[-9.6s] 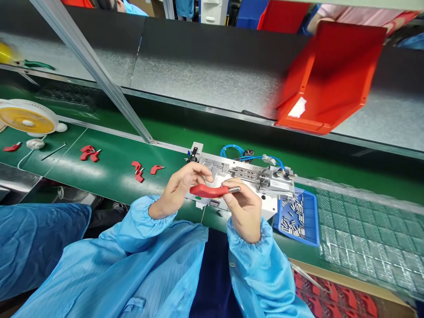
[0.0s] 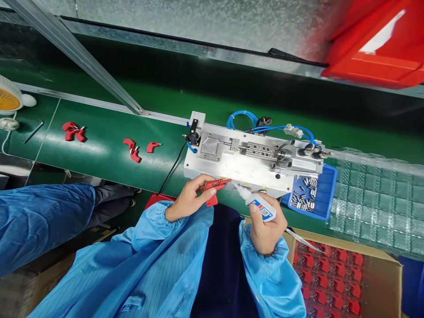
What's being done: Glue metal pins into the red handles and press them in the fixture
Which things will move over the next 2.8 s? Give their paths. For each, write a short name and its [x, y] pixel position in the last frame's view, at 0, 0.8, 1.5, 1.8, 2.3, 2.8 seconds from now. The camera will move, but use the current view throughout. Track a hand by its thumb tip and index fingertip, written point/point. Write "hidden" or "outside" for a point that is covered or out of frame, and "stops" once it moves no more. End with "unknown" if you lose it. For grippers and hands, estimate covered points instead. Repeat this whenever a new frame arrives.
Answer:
red handle: [213, 189] [212, 190] [213, 190] [213, 190] [212, 189] [201, 158]
left hand: [217, 188]/[216, 186] [217, 190]/[216, 187] [217, 189]/[216, 187] [217, 189]/[216, 187] [217, 188]/[216, 185] [207, 159]/[204, 153]
right hand: [249, 199]/[250, 194] [249, 198]/[248, 195] [249, 198]/[248, 194] [250, 198]/[248, 194] [254, 200]/[250, 194] [246, 207]/[248, 203]

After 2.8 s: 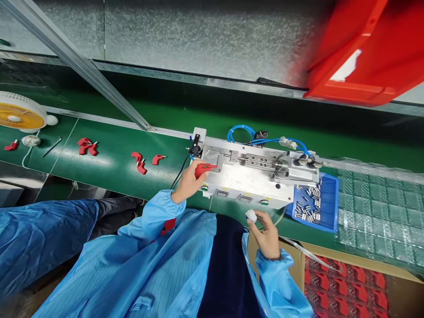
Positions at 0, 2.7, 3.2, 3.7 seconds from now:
red handle: [202, 170] [217, 145] [219, 150] [214, 150]
left hand: [207, 171]/[205, 164] [210, 151]/[213, 149] [211, 152]/[213, 150] [209, 158]/[215, 153]

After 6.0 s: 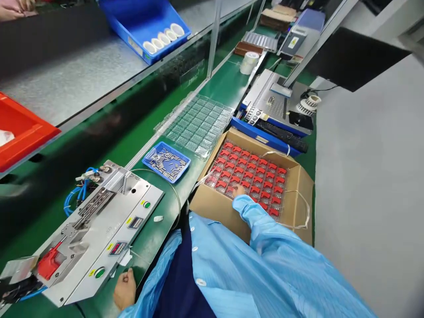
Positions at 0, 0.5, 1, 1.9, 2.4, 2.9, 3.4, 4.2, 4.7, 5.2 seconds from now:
red handle: hidden hidden [169, 202] [89, 282] [77, 288] [75, 292] [71, 293] [73, 292] [82, 287] [83, 282]
white glue bottle: [158, 218] [158, 218] [158, 218] [153, 212] [109, 234] [101, 257] [96, 259] [108, 246] [147, 224] [150, 215]

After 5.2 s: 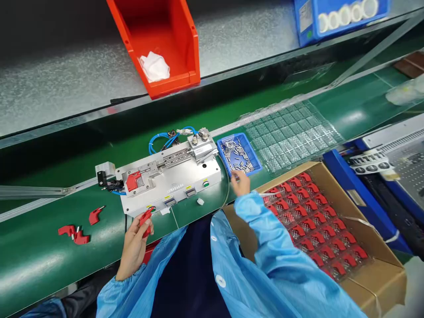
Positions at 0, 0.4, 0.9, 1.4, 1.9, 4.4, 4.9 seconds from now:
red handle: [133, 180] [133, 180] [133, 180] [134, 173] [137, 158] hidden [100, 227]
red handle: [145, 221] [146, 227] [131, 235] [122, 255] [126, 203] [132, 181] [132, 181]
left hand: [151, 218]/[148, 216] [151, 222]/[149, 218] [133, 231]/[132, 227] [121, 248]/[126, 243] [131, 201]/[128, 195] unknown
right hand: [231, 177]/[226, 173] [234, 159]/[236, 162] [154, 165]/[151, 164] [145, 164]/[144, 164] [144, 159]/[143, 157] [271, 217]/[271, 216] [271, 199]/[273, 207]

